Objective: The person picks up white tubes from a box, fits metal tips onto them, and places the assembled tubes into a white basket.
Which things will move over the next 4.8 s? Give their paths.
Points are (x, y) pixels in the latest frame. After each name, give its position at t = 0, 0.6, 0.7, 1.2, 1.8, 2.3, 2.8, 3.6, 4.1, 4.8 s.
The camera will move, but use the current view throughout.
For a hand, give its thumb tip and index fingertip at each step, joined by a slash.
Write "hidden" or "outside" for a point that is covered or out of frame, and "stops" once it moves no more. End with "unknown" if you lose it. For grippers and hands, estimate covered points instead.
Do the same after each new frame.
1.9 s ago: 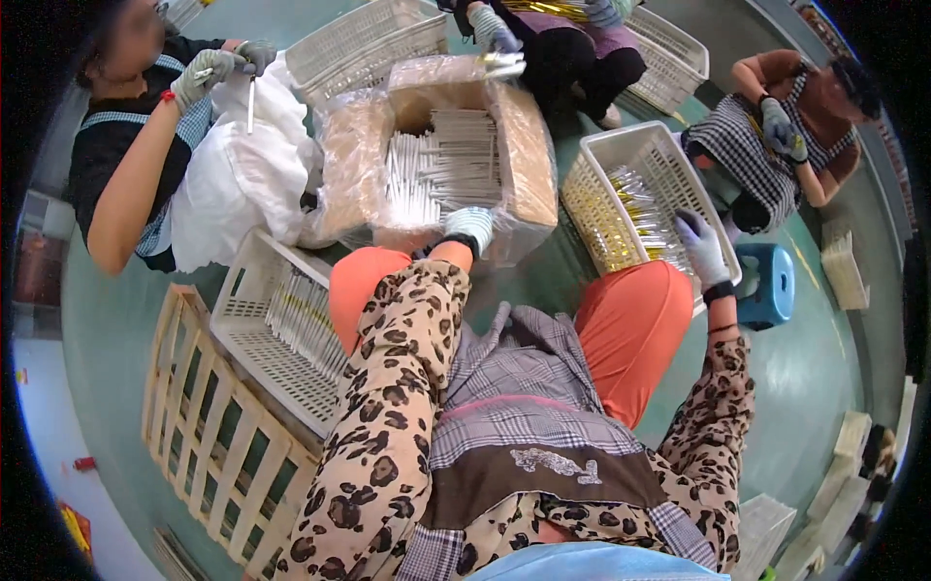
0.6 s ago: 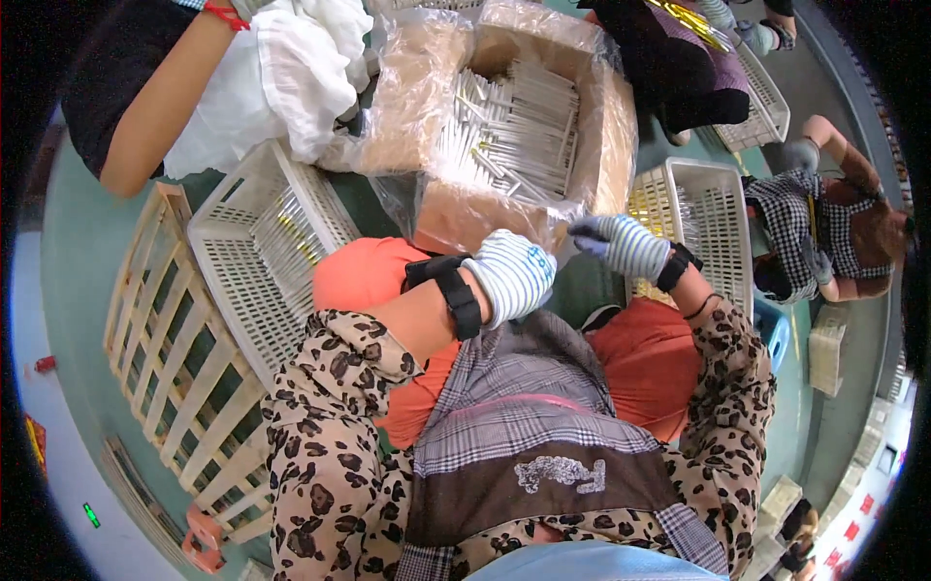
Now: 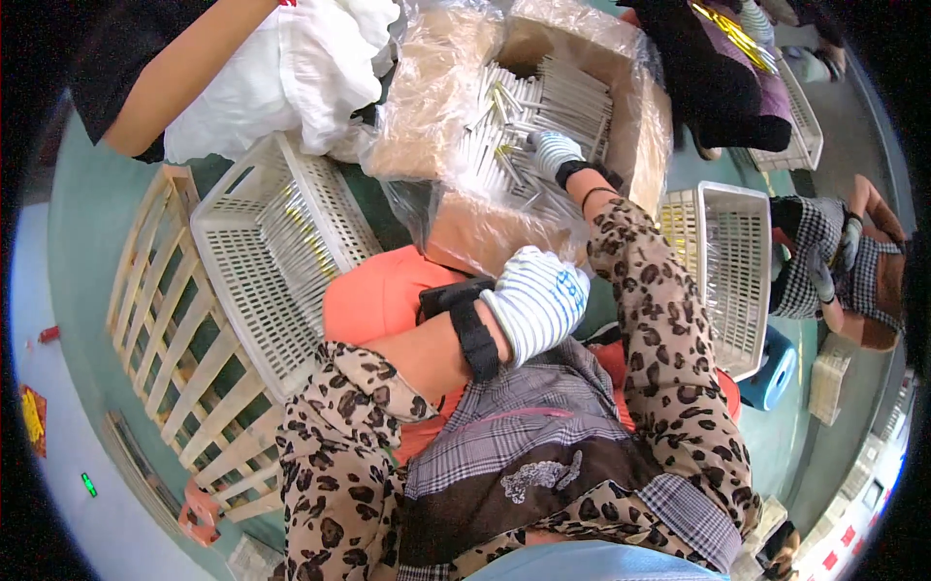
bunch of white tubes: hidden hidden hidden hidden hidden hidden (554, 133) (584, 235) (578, 225) (638, 267)
left hand: (573, 310)/(563, 288) (573, 314)/(563, 291) (576, 317)/(565, 290) (577, 316)/(571, 280) (569, 318)/(565, 282) (578, 316)/(575, 277) (577, 222)/(557, 211) (576, 235)/(581, 205) (576, 253)/(568, 259) (539, 182)/(574, 219)
right hand: (533, 154)/(535, 143) (558, 152)/(561, 135) (561, 151)/(562, 132) (564, 151)/(563, 135) (551, 153)/(552, 144) (556, 152)/(556, 149) (559, 160)/(557, 163) (584, 273)/(578, 273) (664, 200)/(686, 173) (680, 220)/(658, 203)

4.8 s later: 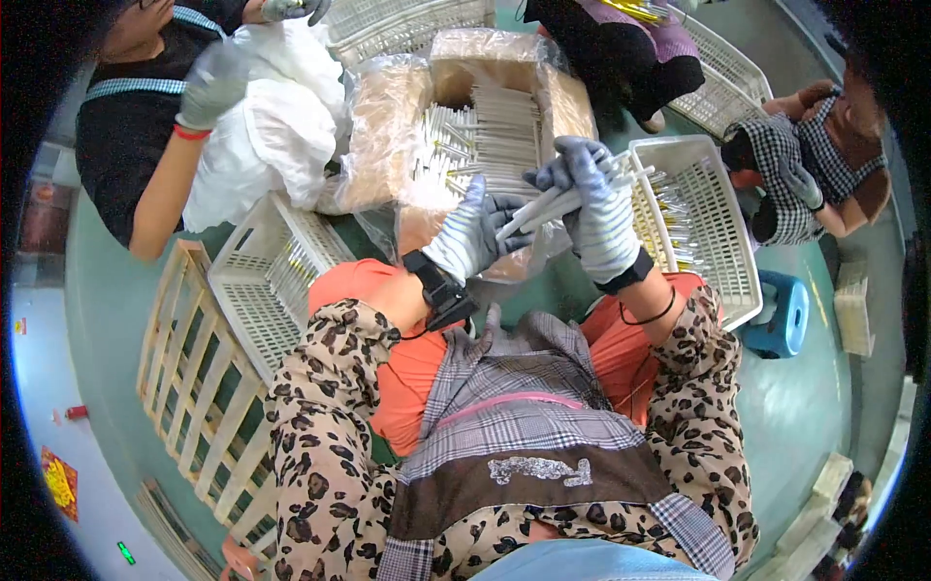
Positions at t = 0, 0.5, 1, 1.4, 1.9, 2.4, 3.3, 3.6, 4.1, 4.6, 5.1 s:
bunch of white tubes: (560, 200) (572, 188) (531, 203) (559, 231) (523, 257) (514, 273) (531, 297) (553, 266) (540, 248) (530, 254) (522, 276)
gold metal tip with clear cap: hidden hidden hidden hidden (606, 208) (612, 228) (595, 245) (609, 170) (592, 157) (598, 183) (599, 210)
gold metal tip with clear cap: hidden hidden hidden hidden hidden hidden hidden hidden (479, 164) (611, 238) (588, 271)
left hand: (482, 175)/(524, 200) (543, 215)/(545, 185) (514, 212)/(517, 208) (540, 218)/(539, 243) (500, 238)/(505, 246) (495, 248)/(495, 259) (509, 272)/(501, 275) (521, 250)/(516, 269) (528, 242)/(519, 251) (510, 246)/(514, 243) (512, 268)/(504, 268)
right hand: (573, 147)/(557, 146) (537, 173)/(530, 171) (499, 189)/(488, 175) (495, 174)/(496, 167) (616, 212)/(597, 199) (622, 238)/(607, 219) (593, 251)/(579, 238) (471, 192)/(479, 190) (493, 178)/(495, 179) (620, 244)/(610, 231) (591, 278)/(583, 269)

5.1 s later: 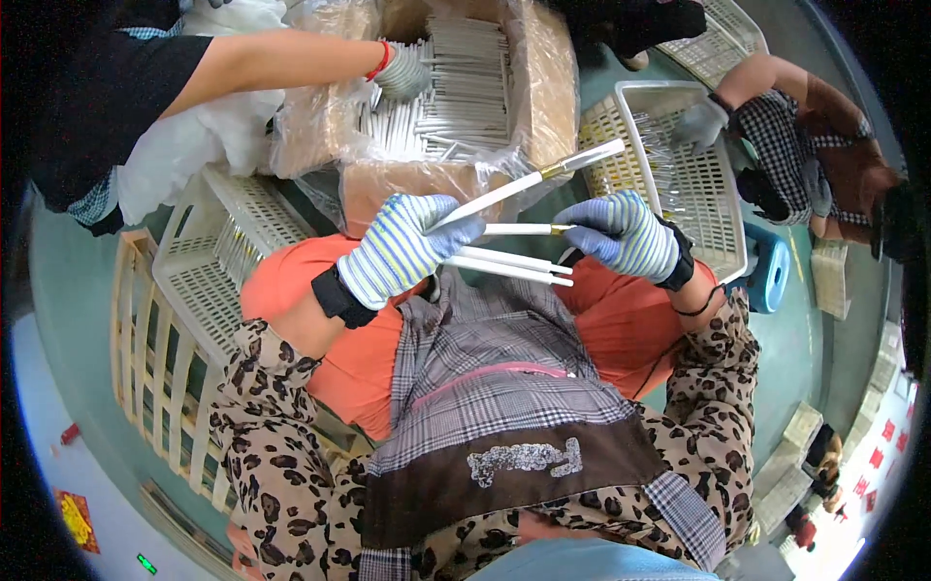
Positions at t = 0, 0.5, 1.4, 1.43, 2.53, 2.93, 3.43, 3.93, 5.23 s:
bunch of white tubes: (492, 237) (537, 244) (507, 166) (514, 163) (496, 220) (496, 231) (522, 173) (559, 182) (479, 133)
gold metal tip with clear cap: (583, 158) (628, 138) (548, 55) (557, 57) (588, 148) (598, 163) (557, 32) (574, 32) outside
gold metal tip with clear cap: (569, 229) (655, 189) (592, 90) (602, 94) (602, 188) (606, 193) (618, 66) (646, 52) (535, 7)
gold metal tip with clear cap: hidden hidden (558, 115) (584, 122) (579, 227) (563, 243) (634, 121) (673, 106) (565, 50)
left hand: (480, 230)/(469, 227) (527, 238)/(500, 238) (501, 189)/(493, 178) (498, 189)/(491, 179) (485, 227)/(471, 229) (492, 240)/(476, 242) (492, 185)/(497, 215) (535, 203)/(553, 223) (505, 147)/(505, 180)
right hand: (574, 238)/(563, 227) (474, 124)/(475, 125) (573, 122)/(555, 118) (589, 131)/(574, 129) (586, 240)/(579, 233) (570, 242)/(568, 243) (440, 64)/(439, 59) (413, 87)/(414, 80) (425, 54)/(425, 59)

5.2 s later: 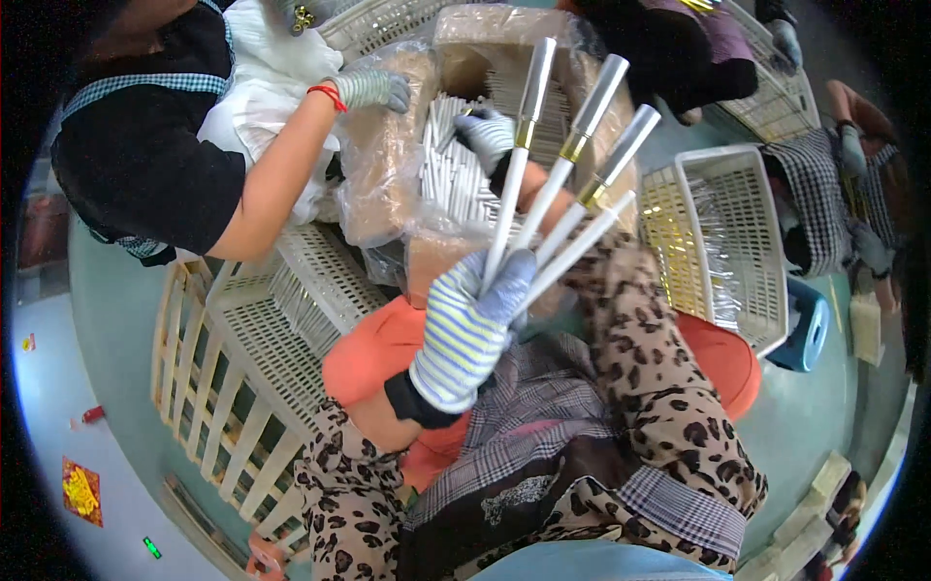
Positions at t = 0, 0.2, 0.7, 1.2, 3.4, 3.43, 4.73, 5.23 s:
bunch of white tubes: (538, 232) (557, 240) (575, 274) (567, 298) (316, 342) (318, 352) hidden hidden
gold metal tip with clear cap: (535, 90) (583, 101) (653, 186) (656, 233) hidden hidden hidden hidden
gold metal tip with clear cap: (594, 107) (636, 126) (675, 219) (668, 264) hidden hidden hidden hidden
gold metal tip with clear cap: (618, 155) (650, 180) (663, 260) (651, 293) hidden hidden hidden hidden
gold metal tip with clear cap: hidden hidden (661, 300) (623, 338) hidden hidden hidden hidden
left hand: (560, 252)/(558, 273) (549, 270)/(544, 281) (561, 298)/(558, 279) (554, 313)/(547, 310) (323, 357)/(313, 349) (324, 360)/(316, 353) (329, 337)/(330, 328) (245, 232)/(258, 242)
right hand: (484, 109)/(484, 113) (611, 147)/(593, 141) (670, 308)/(664, 281) (631, 345)/(628, 329) (600, 264)/(587, 252) (594, 264)/(582, 253) (574, 398)/(572, 376) (753, 361)/(754, 329)

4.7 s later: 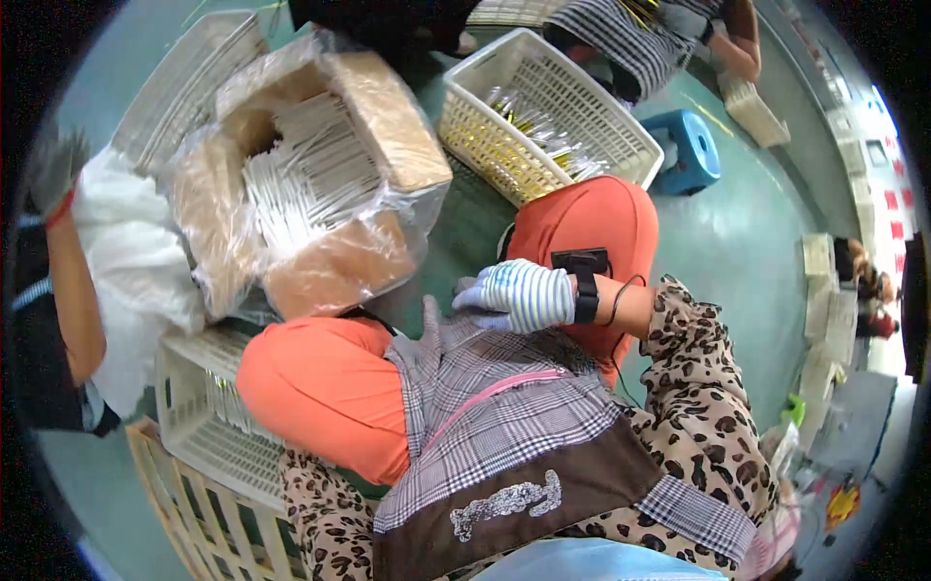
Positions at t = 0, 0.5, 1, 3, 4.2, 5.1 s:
thin gold brush: hidden hidden hidden (358, 284) (534, 114) hidden
left hand: (288, 421)/(285, 414) (164, 380)/(180, 381) (340, 229)/(347, 206) (380, 284)/(373, 278) (415, 300)/(407, 270) (400, 314)/(379, 300)
right hand: (478, 324)/(466, 308) (582, 172)/(558, 147) (577, 141)/(580, 136) (397, 143)/(392, 143) (581, 126)/(582, 125) (330, 157)/(332, 154)

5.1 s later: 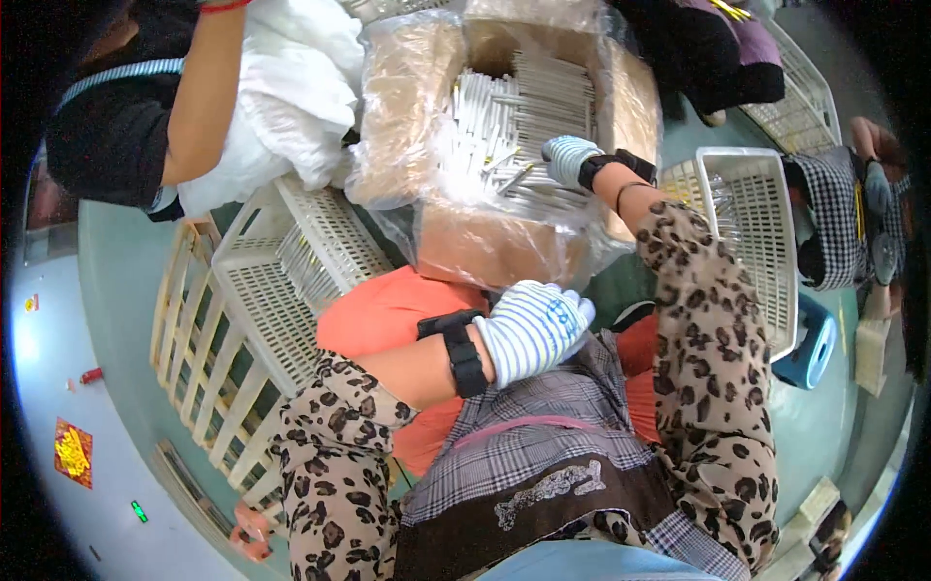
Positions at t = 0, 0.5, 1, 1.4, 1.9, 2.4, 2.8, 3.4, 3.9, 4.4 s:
bunch of white tubes: hidden hidden hidden (541, 178) (560, 179) (607, 257) (590, 195) (627, 210) (656, 209) (633, 224)
left hand: (578, 335)/(568, 315) (578, 340)/(585, 321) (586, 348)/(583, 339) (583, 332)/(583, 318) (566, 244)/(562, 207) (558, 229)/(581, 189) (587, 228)/(589, 223) (623, 258)/(621, 248) (557, 168)/(615, 180) (629, 277)/(619, 221)
right hand: (555, 163)/(554, 159) (554, 173)/(549, 162) (548, 176)/(548, 174) (558, 170)/(555, 167) (579, 206)/(575, 215) (605, 237)/(588, 253) (605, 195)/(581, 187) (635, 188)/(605, 176) (624, 213)/(622, 186) (616, 232)/(577, 214)

